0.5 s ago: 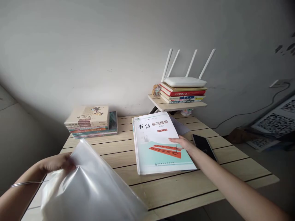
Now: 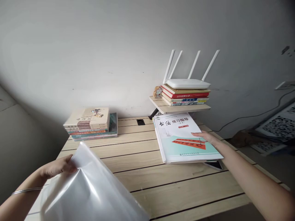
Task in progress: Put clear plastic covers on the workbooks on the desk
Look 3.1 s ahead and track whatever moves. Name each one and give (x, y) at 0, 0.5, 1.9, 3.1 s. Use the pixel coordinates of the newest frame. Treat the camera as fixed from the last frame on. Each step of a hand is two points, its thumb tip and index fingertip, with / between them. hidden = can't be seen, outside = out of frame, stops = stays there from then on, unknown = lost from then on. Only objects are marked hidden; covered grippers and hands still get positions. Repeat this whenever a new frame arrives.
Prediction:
white and teal calligraphy workbook: (183, 136) (174, 136) stops
stack of calligraphy workbooks: (183, 140) (173, 139) stops
bunch of translucent plastic covers: (90, 189) hidden (130, 181) (125, 190)
right hand: (189, 135)/(187, 132) (180, 134)/(180, 132) unknown

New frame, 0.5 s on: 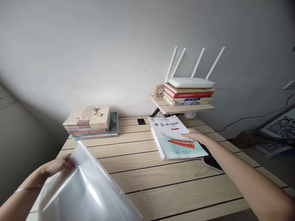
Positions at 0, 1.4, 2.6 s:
bunch of translucent plastic covers: hidden (130, 181) (124, 190)

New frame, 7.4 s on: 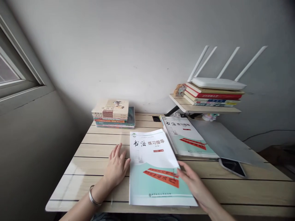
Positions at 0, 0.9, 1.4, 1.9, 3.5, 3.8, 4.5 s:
white and teal calligraphy workbook: (156, 166) (146, 168) (147, 168) (146, 167) hidden hidden (196, 159)
single clear plastic book cover: (106, 172) (98, 170) (98, 170) (98, 170) (125, 170) (125, 171) (108, 167)
left hand: (127, 159)/(127, 151) (131, 163)/(129, 150) (130, 163)/(128, 150) (131, 163)/(128, 149) (153, 211)/(152, 192) (142, 201)/(149, 198) (65, 191)/(60, 197)
right hand: (176, 168)/(173, 164) (165, 155)/(164, 152) (156, 146)/(160, 150) unknown

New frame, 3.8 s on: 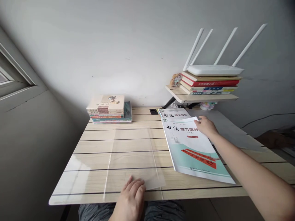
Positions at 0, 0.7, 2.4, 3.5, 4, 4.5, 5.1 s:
white and teal calligraphy workbook: hidden (191, 148) (194, 141) (155, 166) (155, 165) (153, 167) (147, 167)
single clear plastic book cover: (120, 165) (104, 162) (121, 175) (104, 176) (104, 169) (105, 162) (134, 132)
left hand: (139, 191)/(146, 187) (62, 187)/(58, 194) (138, 194)/(136, 168) (130, 179)/(132, 163) unknown

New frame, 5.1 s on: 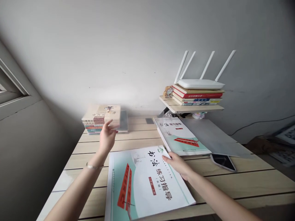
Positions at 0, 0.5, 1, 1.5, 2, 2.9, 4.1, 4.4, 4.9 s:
single clear plastic book cover: (131, 144) (133, 147) (131, 148) hidden hidden hidden (136, 136) (136, 136) (138, 144)
stack of books with beige top cover: (104, 118) (104, 118) (105, 119) (104, 120) (87, 120) stops
left hand: (115, 131)/(112, 121) (115, 140)/(115, 135) (90, 136)/(83, 130) (92, 135)/(90, 130) (76, 136)/(73, 133) (76, 137)/(67, 132) (116, 129)/(115, 132) (115, 129)/(114, 125) (129, 166)/(130, 151)
right hand: (162, 154)/(166, 159) (163, 162)/(171, 167) (139, 128)/(140, 131) (120, 125)/(121, 125) (107, 126)/(108, 125) (126, 122)/(126, 122) (156, 124)/(158, 126) (150, 122)/(152, 122) (167, 185)/(160, 175)

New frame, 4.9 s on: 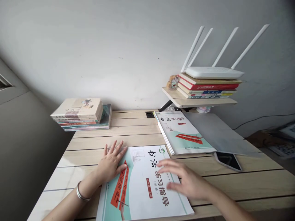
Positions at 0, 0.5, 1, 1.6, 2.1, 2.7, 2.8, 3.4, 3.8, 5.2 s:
single clear plastic book cover: (136, 141) (135, 143) (136, 142) (134, 139) (133, 143) (140, 146) (139, 148) (136, 146) (137, 145) (133, 142)
left hand: (126, 164)/(127, 148) (121, 152)/(123, 143) (119, 150)/(122, 143) (105, 143)/(112, 147) (110, 154)/(104, 158) (107, 147)/(103, 151) (108, 154)/(103, 156) (112, 150)/(105, 152) (113, 150)/(105, 152) (112, 147)/(107, 151)
right hand: (166, 187)/(158, 175) outside/(159, 195) (173, 193)/(168, 199) (163, 148)/(165, 151) (167, 150)/(166, 152) (173, 141)/(171, 143) (174, 147)/(173, 148) (165, 143)/(168, 148) (169, 147)/(162, 138) (127, 144)/(128, 140)

